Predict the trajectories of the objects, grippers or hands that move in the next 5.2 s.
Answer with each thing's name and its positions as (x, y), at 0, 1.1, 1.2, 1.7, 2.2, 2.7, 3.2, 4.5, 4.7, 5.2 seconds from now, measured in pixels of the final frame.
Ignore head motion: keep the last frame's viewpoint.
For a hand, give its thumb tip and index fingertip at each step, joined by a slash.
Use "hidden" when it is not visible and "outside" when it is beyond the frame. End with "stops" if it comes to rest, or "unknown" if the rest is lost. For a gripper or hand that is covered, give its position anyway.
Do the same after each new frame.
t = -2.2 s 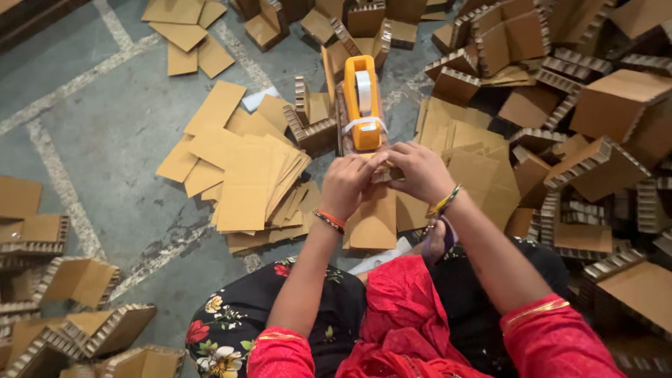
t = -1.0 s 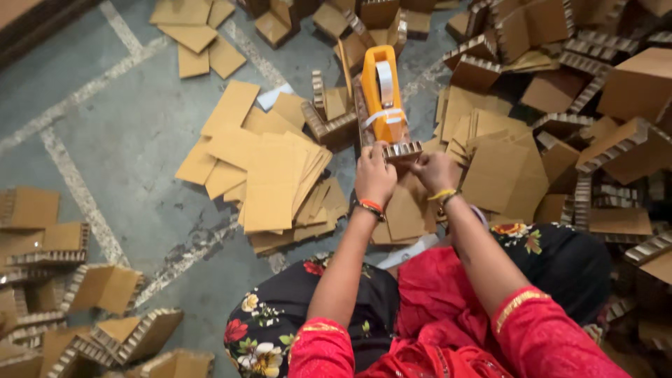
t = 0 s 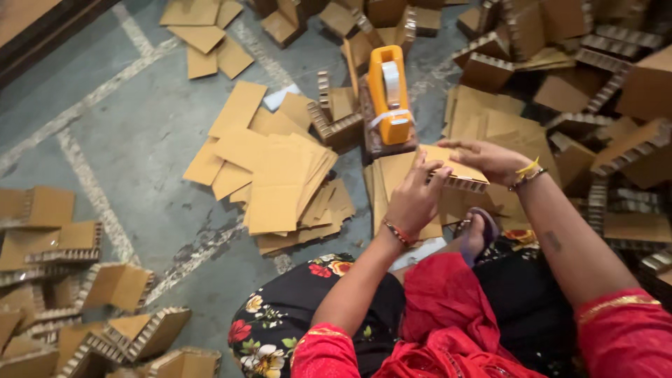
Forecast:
honeycomb cardboard corner piece: (452, 170) (235, 37) stops
L-shaped honeycomb cardboard piece: (648, 84) outside (663, 80) (524, 91) (403, 217) (405, 219) (406, 219) (409, 192) stops
flat cardboard sheet: (511, 181) (511, 181) (511, 181) (511, 181) (511, 181) (511, 181) (511, 181) (505, 171) (438, 214) (410, 214)
flat cardboard sheet: (399, 178) (399, 178) (399, 178) (399, 178) (397, 183) (393, 185) (401, 186) (415, 159) (412, 161) hidden
left hand: (439, 183)/(448, 165) (398, 182)/(384, 155) (399, 184)/(384, 157) (387, 177)/(376, 154) (373, 174)/(368, 156) (383, 173)/(373, 152) (377, 158)/(367, 155) (390, 188)/(402, 170) (391, 191)/(402, 169) (400, 163)/(408, 170)
right hand: (455, 154)/(440, 148) (670, 90)/outside (654, 86)/outside (534, 108)/(566, 67) (420, 224)/(404, 202) (423, 210)/(416, 198) (420, 203)/(402, 184) (475, 184)/(474, 169) (441, 193)/(445, 169) (417, 214)/(404, 196)

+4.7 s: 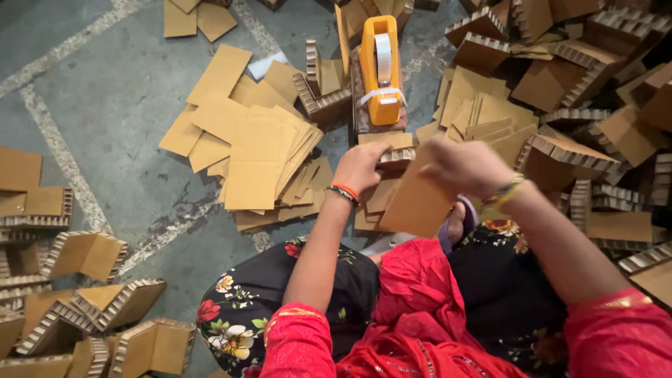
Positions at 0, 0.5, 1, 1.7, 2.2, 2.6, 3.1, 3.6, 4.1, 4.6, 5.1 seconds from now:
L-shaped honeycomb cardboard piece: (391, 168) (388, 172) (386, 174) (391, 170) (400, 160) (403, 176) (390, 168) (393, 152) (395, 150) (400, 149) (400, 148)
flat cardboard sheet: (420, 196) (391, 195) (388, 186) (392, 189) (399, 185) (399, 200) (390, 190) (389, 177) (393, 169) stops
flat cardboard sheet: (385, 141) hidden hidden hidden (402, 139) (406, 155) (390, 147) hidden hidden hidden hidden
left hand: (375, 169)/(387, 148) (384, 141)/(394, 148) (395, 195)/(396, 154) (379, 173)/(383, 149) (386, 164)/(379, 131) (402, 187)/(406, 134) (385, 174)/(386, 154) (375, 151)/(386, 131) (379, 146)/(388, 128) stops
right hand: (424, 174)/(431, 149) (399, 195)/(386, 176) (392, 181)/(375, 172) (394, 169)/(375, 163) (404, 169)/(398, 148) (397, 182)/(389, 155) (408, 167)/(400, 142) (401, 157)/(400, 135) (394, 96)/(406, 103) (415, 147)/(432, 135) (401, 119)/(402, 118)

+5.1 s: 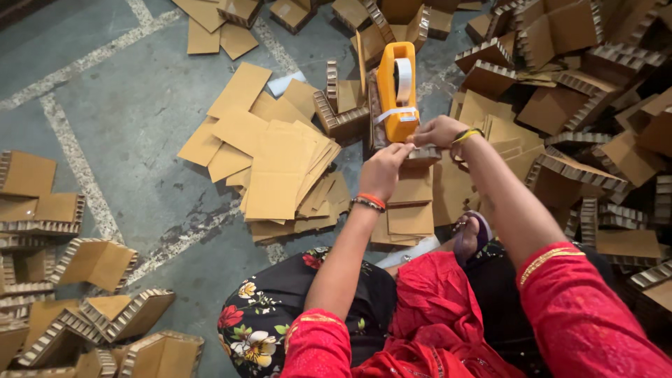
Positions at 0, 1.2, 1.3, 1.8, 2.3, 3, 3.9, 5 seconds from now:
left hand: (394, 162)/(411, 146) (393, 172)/(396, 143) (383, 167)/(396, 150) (386, 164)/(399, 147) (388, 163)/(400, 146) (389, 162)/(409, 147) (387, 167)/(391, 146) (396, 164)/(403, 150)
right hand: (415, 142)/(414, 141) (417, 168)/(410, 150) (414, 158)/(410, 147) (423, 125)/(423, 131) (425, 172)/(438, 158) (418, 150)/(419, 154) (411, 174)/(410, 152) (420, 168)/(429, 174)

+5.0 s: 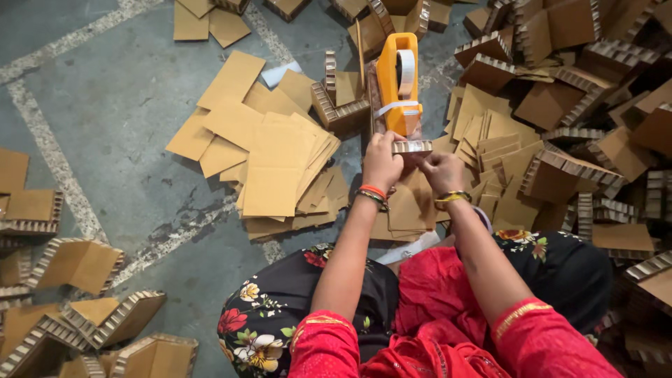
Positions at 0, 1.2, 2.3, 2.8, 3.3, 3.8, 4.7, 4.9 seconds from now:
L-shaped honeycomb cardboard piece: (412, 154) (414, 153) (499, 216) (435, 147) (322, 27) stops
L-shaped honeycomb cardboard piece: (567, 175) (567, 175) (567, 175) (567, 175) (435, 190) (415, 202) (407, 205) (408, 198)
flat cardboard sheet: (410, 205) (410, 205) (410, 205) (410, 205) (410, 205) (426, 158) (433, 151) (442, 147)
left hand: (394, 154)/(402, 140) (397, 154)/(403, 141) (408, 151)/(400, 140) (393, 171)/(389, 139) (387, 178)/(388, 142) (392, 177)/(391, 141) (406, 176)/(400, 174) (401, 198)/(405, 178)
right hand: (416, 159)/(423, 165) (410, 133)/(415, 132) (473, 184)/(468, 177) (575, 178)/(582, 137) (452, 178)/(451, 164) (430, 196)/(426, 181) (422, 189)/(409, 157) (413, 198)/(406, 160)

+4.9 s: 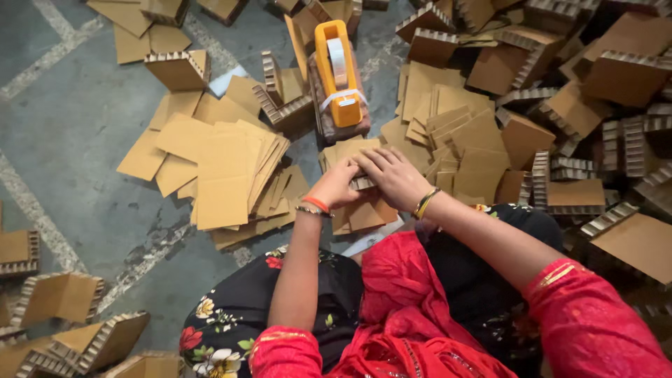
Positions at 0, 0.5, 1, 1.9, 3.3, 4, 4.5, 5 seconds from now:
L-shaped honeycomb cardboard piece: (368, 194) (362, 169) (360, 165) (358, 175) (358, 163) (357, 156) (366, 153) (365, 156)
flat cardboard sheet: (524, 140) (481, 156) (378, 193) (358, 191) (352, 186) (343, 178) (353, 180) (354, 180)
flat cardboard sheet: (355, 153) (355, 139) (342, 143) hidden hidden hidden hidden hidden
left hand: (363, 194)/(364, 173) (343, 168)/(352, 146) (345, 171)/(355, 146) (352, 185)/(361, 153) (337, 167)/(342, 142) (340, 151)/(349, 131) stops
right hand: (371, 194)/(356, 157) (478, 133)/(482, 113) (399, 170)/(394, 160) (357, 178)/(363, 166) (361, 170)/(366, 150) (347, 89)/(357, 93) (376, 148)/(382, 157) (357, 113)/(364, 118)

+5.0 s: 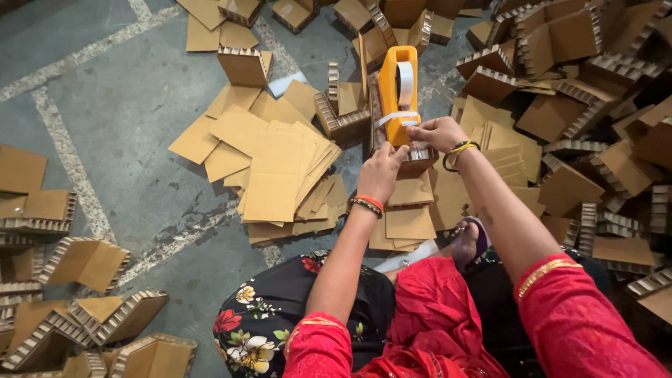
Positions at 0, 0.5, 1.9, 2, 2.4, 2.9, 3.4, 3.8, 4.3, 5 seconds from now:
L-shaped honeycomb cardboard piece: (413, 171) (428, 182) (401, 172) (403, 170) (406, 167) (408, 170) (414, 181) (417, 168) (402, 167) (410, 156)
left hand: (394, 161)/(406, 147) (413, 186)/(430, 172) (385, 166)/(393, 148) (389, 170)/(395, 150) (381, 160)/(397, 146) (387, 158)/(401, 147) (398, 177)/(411, 166) (396, 166)/(414, 144) (392, 166)/(389, 153) (395, 157)/(395, 143)
right hand: (409, 130)/(413, 136) (437, 165)/(434, 160) (406, 112)/(409, 113) (405, 109)/(414, 111) (408, 167)/(416, 178) (410, 131)/(406, 140) (416, 162)/(409, 159) (413, 174)/(416, 150) (421, 131)/(420, 126) (425, 169)/(423, 181)

